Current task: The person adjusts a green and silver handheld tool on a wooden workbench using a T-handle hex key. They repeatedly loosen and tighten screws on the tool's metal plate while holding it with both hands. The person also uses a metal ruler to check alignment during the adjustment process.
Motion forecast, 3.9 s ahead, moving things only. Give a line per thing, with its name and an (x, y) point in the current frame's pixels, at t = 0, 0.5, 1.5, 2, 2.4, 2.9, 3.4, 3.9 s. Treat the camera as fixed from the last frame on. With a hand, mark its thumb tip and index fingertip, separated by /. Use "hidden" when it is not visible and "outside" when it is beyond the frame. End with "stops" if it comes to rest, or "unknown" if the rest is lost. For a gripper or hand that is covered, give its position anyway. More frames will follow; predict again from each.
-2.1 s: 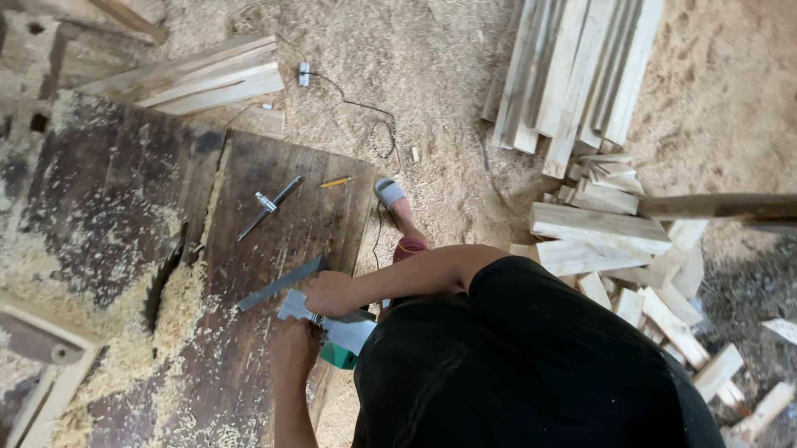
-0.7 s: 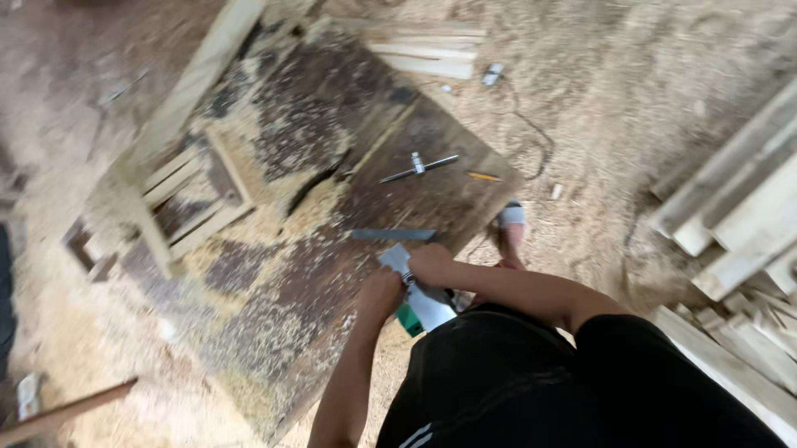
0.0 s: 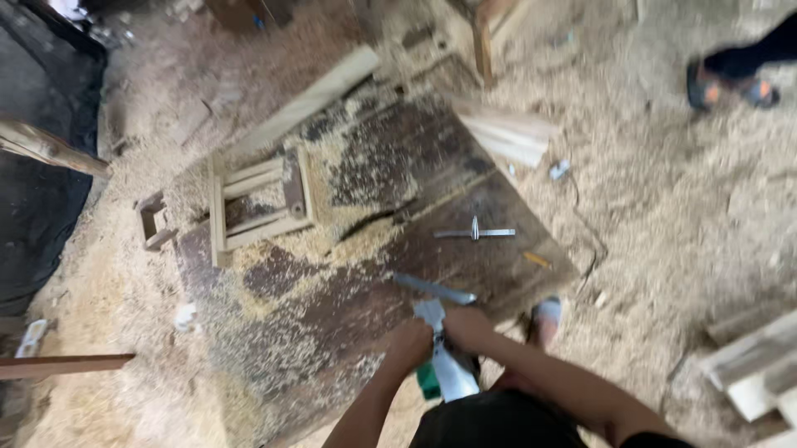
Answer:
green and silver electric planer: (443, 352) (441, 364) (463, 335) (467, 345) (464, 336) (453, 353) (456, 347) (463, 324)
left hand: (426, 331)/(423, 330) (432, 354)/(425, 352) (451, 330)/(445, 330) (452, 329)/(452, 330) (447, 328)/(444, 328) (442, 338)/(437, 339) (439, 336)/(433, 338) (440, 319)/(439, 320)
right hand: (446, 318)/(445, 313) (448, 345)/(452, 344) (473, 324)/(474, 322) (471, 323)/(475, 322) (468, 322)/(472, 320) (459, 334)/(462, 333) (467, 323)/(473, 321) (481, 309)/(478, 302)

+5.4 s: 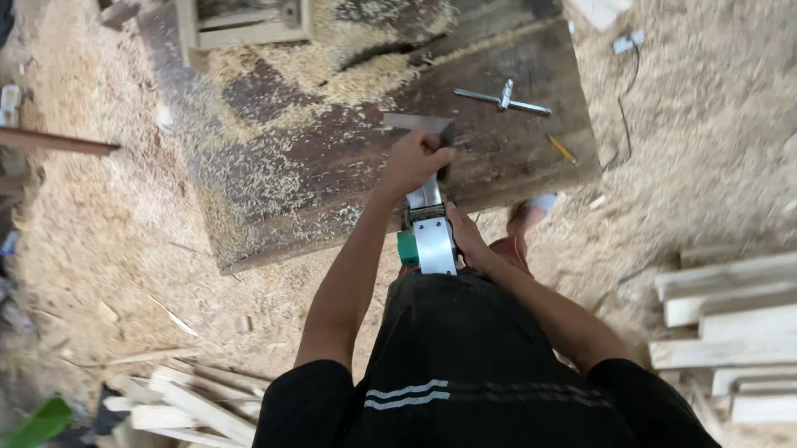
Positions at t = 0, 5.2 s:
metal try square ruler with dark handle: (423, 124) (387, 207)
left hand: (449, 153)/(432, 150) (389, 215)/(389, 204)

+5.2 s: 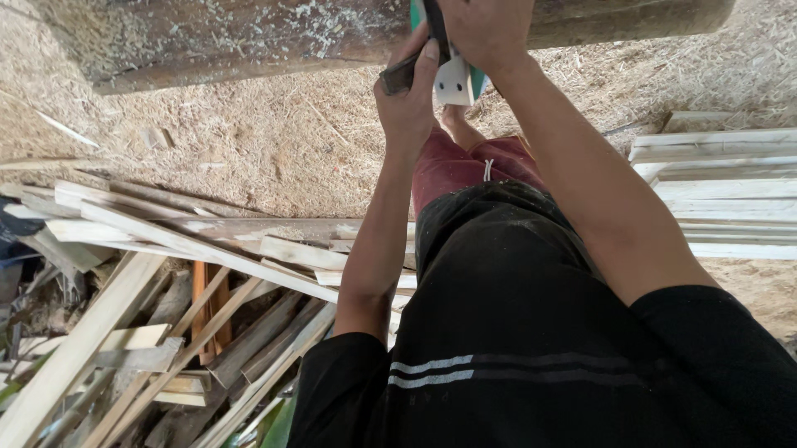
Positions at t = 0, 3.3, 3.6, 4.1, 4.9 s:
metal try square ruler with dark handle: (430, 37) (320, 55) stops
left hand: (428, 54)/(425, 27) (410, 22)/outside (423, 14)/outside (426, 6)/outside (423, 5)/outside

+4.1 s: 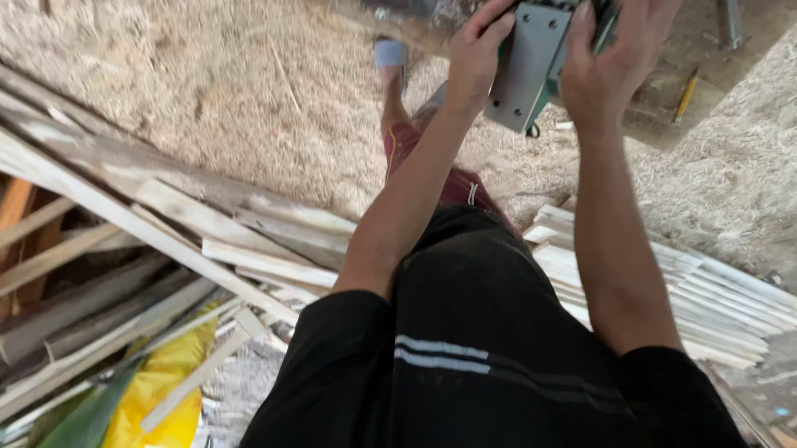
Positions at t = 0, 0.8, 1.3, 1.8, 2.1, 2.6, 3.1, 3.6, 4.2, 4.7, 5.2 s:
green and silver electric planer: (533, 56) (528, 50) (529, 50) (533, 56) (532, 56) (531, 51) (538, 28) (538, 18) (545, 21) (550, 29) (552, 31)
left hand: (505, 18)/outside (508, 15)/outside (508, 13)/outside (513, 7)/(513, 2) (519, 2)/(514, 1) (521, 12)/(509, 12) (511, 7)/(503, 5) (499, 1)/(487, 9) (507, 5)/(503, 2) (512, 10)/(510, 1) (514, 12)/(506, 10)
right hand: (582, 4)/outside (576, 5)/outside (578, 2)/outside outside outside (588, 3)/outside (581, 3)/outside outside outside (590, 7)/outside (592, 7)/outside

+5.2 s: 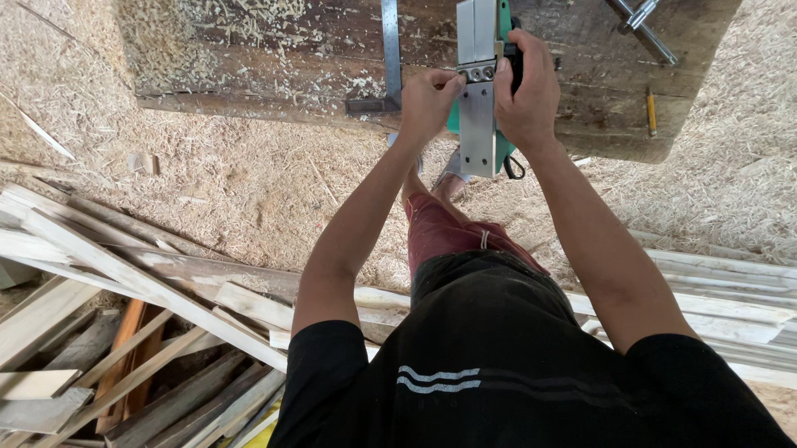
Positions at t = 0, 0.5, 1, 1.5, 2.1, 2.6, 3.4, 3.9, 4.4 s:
metal try square ruler with dark handle: (391, 57) (391, 57) (391, 57) (391, 57) (391, 57) (389, 68) (392, 71) (452, 78) (459, 79)
left hand: (462, 78)/(458, 77) (460, 78)/(455, 78) (461, 79)/(458, 82) (460, 79)/(457, 84) (458, 84)/(453, 82) (370, 112)/(368, 102) (396, 89)/(378, 73) (450, 111)/(449, 92) (450, 115)/(448, 95)

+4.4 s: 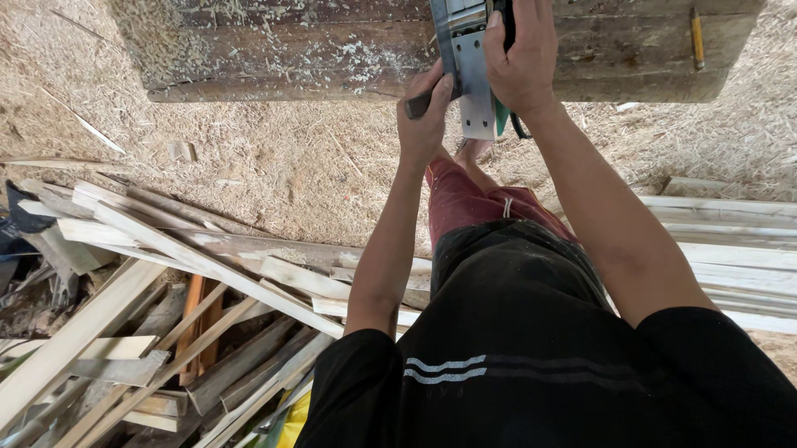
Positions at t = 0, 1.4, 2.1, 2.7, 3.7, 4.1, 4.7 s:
green and silver electric planer: (478, 56) (484, 57) (494, 62) (494, 63) (488, 65) stops
metal try square ruler with dark handle: (445, 47) (450, 47) (479, 36) (481, 37) (476, 36) (480, 43) (454, 57)
left hand: (448, 82)/(445, 59) (451, 83)/(448, 60) (477, 86)/(477, 68) (476, 86)/(477, 66) (474, 87)/(477, 69) (475, 90)/(477, 71) (457, 85)/(455, 63)
right hand: (498, 16)/outside (500, 18)/outside (476, 45)/outside (477, 46)/outside (471, 47)/outside (473, 47)/(500, 4) (510, 13)/(518, 9)

